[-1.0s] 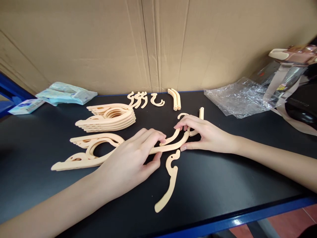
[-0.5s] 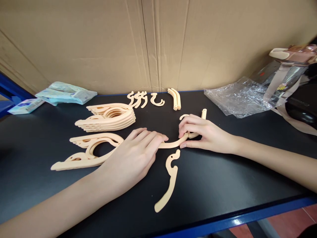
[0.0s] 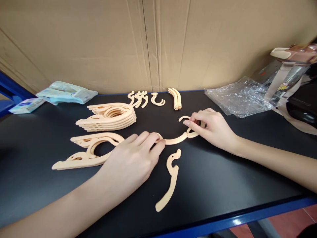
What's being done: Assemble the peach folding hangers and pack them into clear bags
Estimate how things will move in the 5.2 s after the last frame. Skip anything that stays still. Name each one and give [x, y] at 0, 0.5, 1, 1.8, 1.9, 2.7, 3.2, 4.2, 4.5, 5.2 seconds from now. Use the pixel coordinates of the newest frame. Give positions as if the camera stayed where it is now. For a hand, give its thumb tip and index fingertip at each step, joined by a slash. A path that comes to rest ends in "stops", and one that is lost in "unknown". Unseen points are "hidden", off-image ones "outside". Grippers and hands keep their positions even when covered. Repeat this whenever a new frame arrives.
peach folding hanger: [175, 138] [171, 137] [165, 138] [153, 137] [152, 138] [141, 139] [144, 141] [144, 140] stops
peach notched hanger extension: [173, 179] [173, 179] [173, 179] [204, 182] [213, 171] [201, 141] [206, 141] [200, 155] [200, 160] [199, 159]
left hand: [152, 147]/[162, 142] [159, 148]/[165, 133] [160, 150]/[170, 138] [162, 155]/[171, 144] [164, 157]/[167, 144] [179, 155]/[176, 145] [182, 159]/[180, 162] [186, 157]/[178, 165] [190, 161]/[180, 169] [184, 159]/[188, 163]
right hand: [185, 122]/[192, 131] [183, 140]/[184, 140] [181, 160]/[172, 151] [187, 171]/[191, 161] [192, 162]/[198, 154] [203, 145]/[205, 146] [201, 145]/[207, 151] [202, 156]/[205, 164] stops

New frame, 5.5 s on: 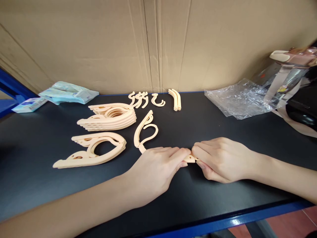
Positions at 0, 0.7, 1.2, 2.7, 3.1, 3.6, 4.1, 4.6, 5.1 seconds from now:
peach notched hanger extension: [197, 159] [198, 161] [198, 159] [199, 152] [198, 155] [198, 158] [198, 159] [198, 162] [198, 156]
left hand: [183, 161]/[186, 167] [183, 162]/[188, 165] [184, 163]/[189, 161] [184, 159]/[191, 151] [184, 160]/[190, 156] [185, 161]/[190, 160] [184, 161]/[189, 161] [184, 163]/[189, 163] [184, 162]/[191, 155]

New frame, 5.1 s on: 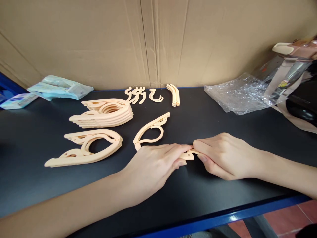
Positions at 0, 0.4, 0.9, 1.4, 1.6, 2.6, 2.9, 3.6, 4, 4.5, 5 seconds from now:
peach folding hanger: [148, 140] [148, 140] [148, 141] [149, 141] [149, 141] [163, 144] [164, 145] [164, 148] [175, 138] [177, 138] [179, 141]
peach notched hanger extension: [197, 152] [197, 152] [198, 159] [207, 153] [200, 141] [189, 159] [183, 163] [195, 175] hidden hidden hidden
left hand: [182, 159]/[190, 151] [184, 158]/[190, 151] [182, 158]/[188, 161] [183, 160]/[186, 161] [178, 163]/[187, 164] [194, 188]/[201, 179] [197, 197]/[204, 188] [198, 198]/[197, 197] [163, 154]/[184, 150] [162, 142]/[167, 131] [171, 149]/[171, 133]
right hand: [200, 153]/[202, 161] [200, 155]/[206, 163] [200, 158]/[204, 166] [198, 151]/[198, 150] [197, 143]/[194, 136] [196, 151]/[190, 154] [196, 163]/[185, 165] [195, 198]/[186, 176] [205, 131]/[187, 132] [197, 132]/[189, 126] [193, 151]/[185, 133]

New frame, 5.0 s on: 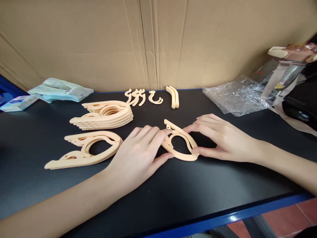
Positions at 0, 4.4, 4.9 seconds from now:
peach folding hanger: [178, 142] [86, 147] [86, 147]
right hand: [192, 152]/[184, 134] [194, 156]/[189, 144] [194, 155]/[188, 144]

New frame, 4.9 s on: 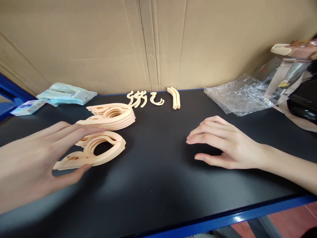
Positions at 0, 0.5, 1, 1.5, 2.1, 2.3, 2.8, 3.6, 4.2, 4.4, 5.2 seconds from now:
pair of peach notched hanger extensions: [142, 99] [142, 99] [142, 99] [142, 99] [139, 103] [140, 104] [146, 108] [181, 149] [175, 149] [174, 148] [172, 148]
peach hanger hook: [156, 100] [156, 100] [156, 100] [156, 100] [156, 100] [156, 100] [156, 100] [156, 100] [156, 100] [156, 100] [153, 94]
right hand: [195, 156]/[190, 145] [194, 156]/[189, 146] [191, 147]/[186, 140] [156, 109]/[149, 108] [143, 103]/[142, 104] [145, 103]/[144, 105] [150, 111]/[148, 113] [196, 162]/[190, 165] [182, 133]/[170, 134] [165, 109]/[164, 106] [157, 95]/[160, 99]

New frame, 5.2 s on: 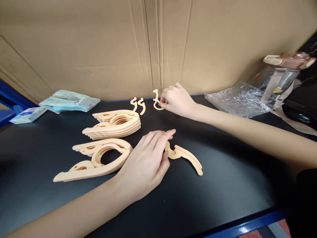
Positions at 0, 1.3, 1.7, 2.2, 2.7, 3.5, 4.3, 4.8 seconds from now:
peach hanger hook: [158, 100] [174, 134] [174, 134] [174, 134] [174, 134] [174, 134] [180, 144] [196, 153]
pair of peach curved hanger arms: [179, 101] [179, 101] [179, 101] [178, 100] [175, 94] [172, 121] [169, 132] [169, 132]
left hand: [164, 150]/[175, 134] [185, 179]/[168, 191] [185, 180]/[168, 190] [185, 180]/[169, 190] [185, 180]/[170, 192] [185, 179]/[170, 191] [184, 181]/[169, 191] [180, 166]/[172, 173]
right hand: [162, 102]/[164, 105] [183, 117]/[180, 108] [182, 112]/[177, 101] [172, 103]/[179, 95] [173, 97]/[175, 90] [173, 123]/[170, 115] [180, 141]/[180, 138] [196, 156]/[205, 152]

